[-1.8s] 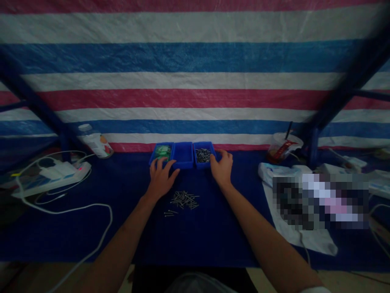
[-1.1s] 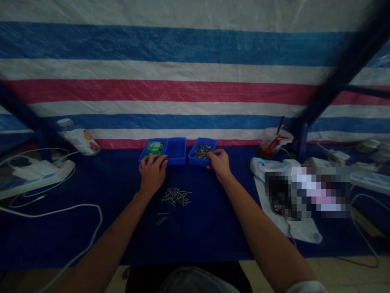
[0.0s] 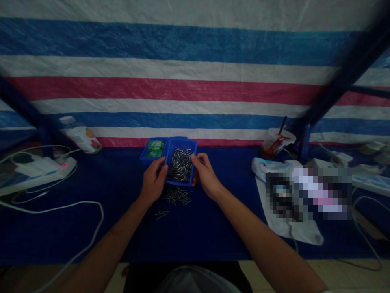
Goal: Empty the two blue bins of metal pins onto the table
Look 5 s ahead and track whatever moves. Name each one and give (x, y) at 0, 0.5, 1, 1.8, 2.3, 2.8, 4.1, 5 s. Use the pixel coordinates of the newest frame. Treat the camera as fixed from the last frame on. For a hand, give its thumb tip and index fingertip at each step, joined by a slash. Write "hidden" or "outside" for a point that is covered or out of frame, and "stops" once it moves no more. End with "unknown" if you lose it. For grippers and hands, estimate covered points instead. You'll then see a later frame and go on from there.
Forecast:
blue bin for metal pins: (181, 163) (193, 165) (198, 165) (196, 163) (195, 162) (193, 161) stops
bunch of metal pins: (181, 165) (192, 171) (197, 169) (192, 176) (190, 178) (188, 180) (186, 184) (184, 187)
left hand: (168, 164)/(168, 158) (180, 172)/(180, 161) (180, 175)/(181, 169) (181, 177)/(179, 183) (181, 177)/(176, 186) stops
right hand: (191, 155)/(195, 159) (208, 149)/(203, 149) (211, 149)/(208, 150) (203, 159)/(208, 155) (197, 162)/(206, 156) (197, 163)/(203, 154) (192, 167)/(201, 155) (191, 169)/(201, 155)

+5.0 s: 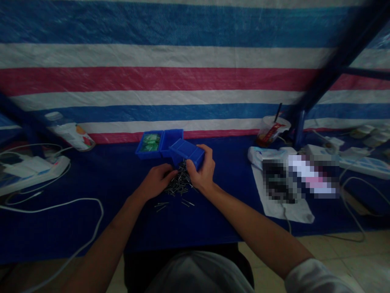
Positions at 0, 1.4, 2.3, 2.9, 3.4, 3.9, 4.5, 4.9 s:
blue bin for metal pins: (186, 153) (186, 153) (184, 154) (184, 155) (183, 155) (184, 155) (179, 161) (182, 157)
bunch of metal pins: (181, 178) (181, 180) (182, 183) (181, 184) (180, 184) (179, 185) (178, 187) (185, 187)
left hand: (178, 170)/(172, 178) (178, 170)/(173, 177) (178, 169)/(173, 177) (176, 170)/(174, 172) (174, 169)/(175, 170) (171, 165)/(172, 167) (168, 169)/(174, 169) (169, 172)/(179, 168)
right hand: (187, 161)/(197, 146) (187, 162)/(196, 145) (184, 164)/(194, 146) (182, 166)/(194, 147) (182, 166)/(193, 147) (182, 167)/(194, 147) (177, 176)/(186, 151) (182, 171)/(191, 148)

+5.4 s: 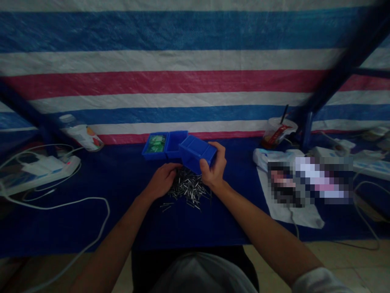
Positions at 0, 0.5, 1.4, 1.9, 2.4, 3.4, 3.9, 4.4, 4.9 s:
blue bin for metal pins: (197, 154) (204, 152) (219, 140) (217, 147) (215, 147) (207, 143) (199, 142) stops
left hand: (175, 169)/(183, 166) (179, 169)/(183, 168) (199, 163)/(200, 164) (205, 165)/(203, 167) (205, 167)/(201, 167) (203, 180)/(203, 178) (163, 153)/(155, 144) (158, 156)/(150, 153) (158, 155)/(150, 153)
right hand: (200, 160)/(209, 143) (213, 147)/(219, 139) (225, 137)/(237, 139) (229, 133)/(236, 141) (219, 141)/(224, 137) (198, 152)/(211, 137) (194, 151)/(204, 138) (224, 165)/(227, 155) (295, 218)/(311, 200)

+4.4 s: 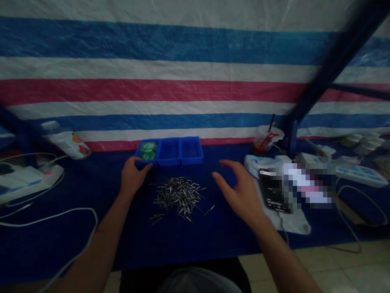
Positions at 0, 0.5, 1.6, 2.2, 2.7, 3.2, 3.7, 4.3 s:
blue bin with green pieces: (147, 152) (147, 152) (147, 152) (147, 152) (147, 152) (147, 152) (136, 148) (214, 192)
left hand: (150, 163)/(142, 160) (150, 163)/(141, 160) (150, 162)/(141, 160) (150, 162)/(140, 160) (150, 162)/(140, 160) (150, 163)/(139, 161) (136, 160)/(123, 159) (206, 221)/(198, 198)
right hand: (215, 173)/(219, 163) (284, 225)/(299, 207) (272, 203)/(279, 184) (274, 204)/(284, 183) (272, 205)/(280, 189) (277, 205)/(284, 190) (286, 228)/(285, 216) (232, 184)/(233, 172)

